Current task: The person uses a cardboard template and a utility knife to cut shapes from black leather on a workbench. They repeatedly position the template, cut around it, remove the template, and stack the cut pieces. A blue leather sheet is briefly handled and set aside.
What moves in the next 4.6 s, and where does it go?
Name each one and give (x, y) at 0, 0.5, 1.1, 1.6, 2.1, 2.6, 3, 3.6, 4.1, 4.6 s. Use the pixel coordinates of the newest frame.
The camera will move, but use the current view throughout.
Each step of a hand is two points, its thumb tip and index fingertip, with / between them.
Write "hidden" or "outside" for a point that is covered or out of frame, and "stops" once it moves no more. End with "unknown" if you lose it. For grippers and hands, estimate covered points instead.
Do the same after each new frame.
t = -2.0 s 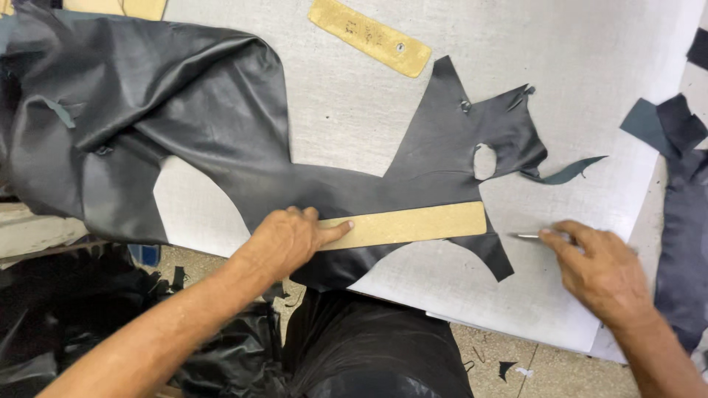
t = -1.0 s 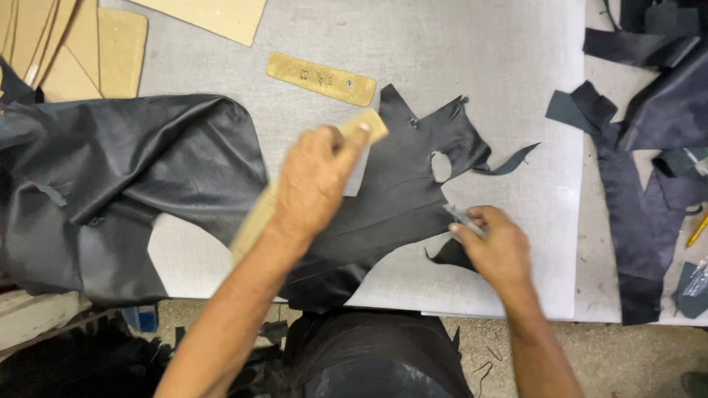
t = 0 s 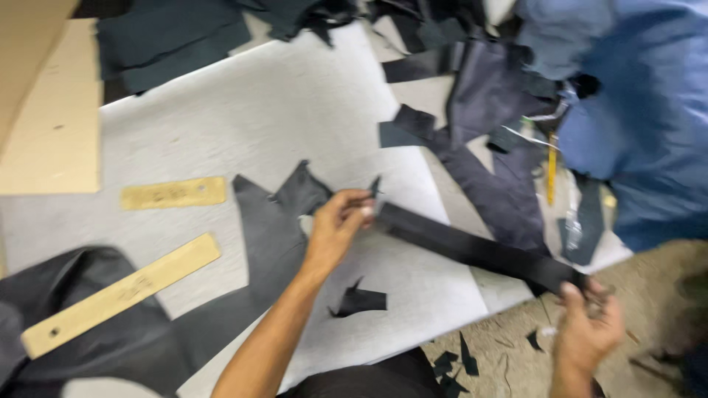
long cardboard strip template: (122, 294) (129, 291) (225, 318) (241, 313) (245, 309) (247, 310) (246, 312) (238, 318) (255, 305) (243, 317)
metal utility knife: (590, 301) (506, 305) (398, 310) (342, 261) (350, 254) (352, 255) (355, 250) (250, 295) (185, 346) (241, 307)
black leather strip: (478, 251) (454, 225) stops
left hand: (368, 208)/(372, 191) (95, 337)/(82, 301) (209, 366)/(194, 345) (187, 378)/(176, 361) (187, 384)/(171, 376) (202, 377)/(183, 371) (205, 376)/(185, 371) (293, 367)/(255, 331) (297, 360)/(266, 327) (281, 361)/(255, 329)
right hand: (570, 286)/(585, 283) (453, 254)/(457, 247) (389, 305)/(389, 294) (343, 259)/(335, 247) (349, 250)/(343, 243) (349, 252)/(341, 243) (349, 250)/(344, 241) (268, 298)/(246, 290) (202, 339)/(178, 343) (274, 304)/(244, 297)

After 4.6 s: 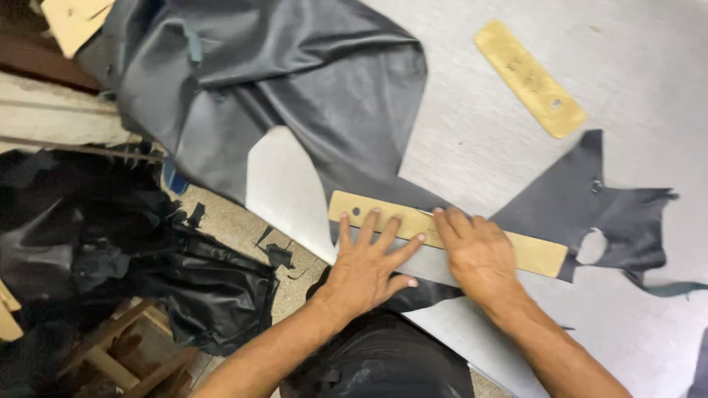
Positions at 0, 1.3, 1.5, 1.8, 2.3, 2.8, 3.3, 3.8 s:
long cardboard strip template: (442, 232) (448, 232) (460, 237) (474, 239) (479, 243) (469, 242) (452, 236) (422, 136)
metal utility knife: (431, 213) (548, 322) (403, 280) (354, 224) (350, 254) (445, 269) (533, 282) (502, 255)
left hand: (418, 287)/(420, 240) (483, 273)/(492, 266) (408, 217)/(403, 197) (419, 223)/(430, 225) (417, 218)/(428, 224) (388, 230)/(445, 224) (377, 225)/(416, 210) (472, 243)/(492, 222)
right hand: (458, 244)/(445, 211) (537, 338)/(555, 327) (396, 293)/(408, 278) (350, 228)/(358, 217) (349, 267)/(356, 252) (388, 261)/(377, 244) (557, 315)/(551, 289) (511, 268)/(514, 273)

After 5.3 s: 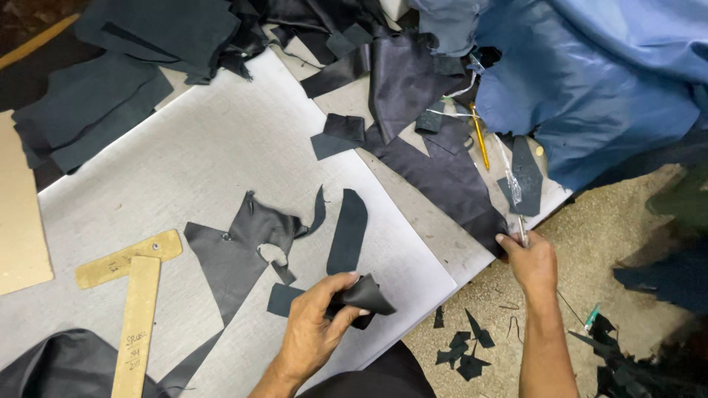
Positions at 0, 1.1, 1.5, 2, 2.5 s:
metal utility knife: (522, 231) (302, 208) (219, 108) (153, 12) (357, 206)
black leather strip: (347, 249) (298, 219) (257, 165) (84, 109) (86, 130)
black leather strip: (360, 296) (279, 254) (246, 179) (88, 114) (88, 131)
black leather strip: (437, 188) (264, 215) (237, 161) (94, 119) (90, 132)
left hand: (362, 308)/(356, 278) (268, 236)/(199, 210) (274, 208)/(273, 200) (3, 179)/outside (168, 377)/(125, 368)
right hand: (504, 234)/(520, 234) (275, 225)/(260, 209) (205, 129)/(176, 123) (141, 34)/(146, 25) (350, 217)/(347, 201)

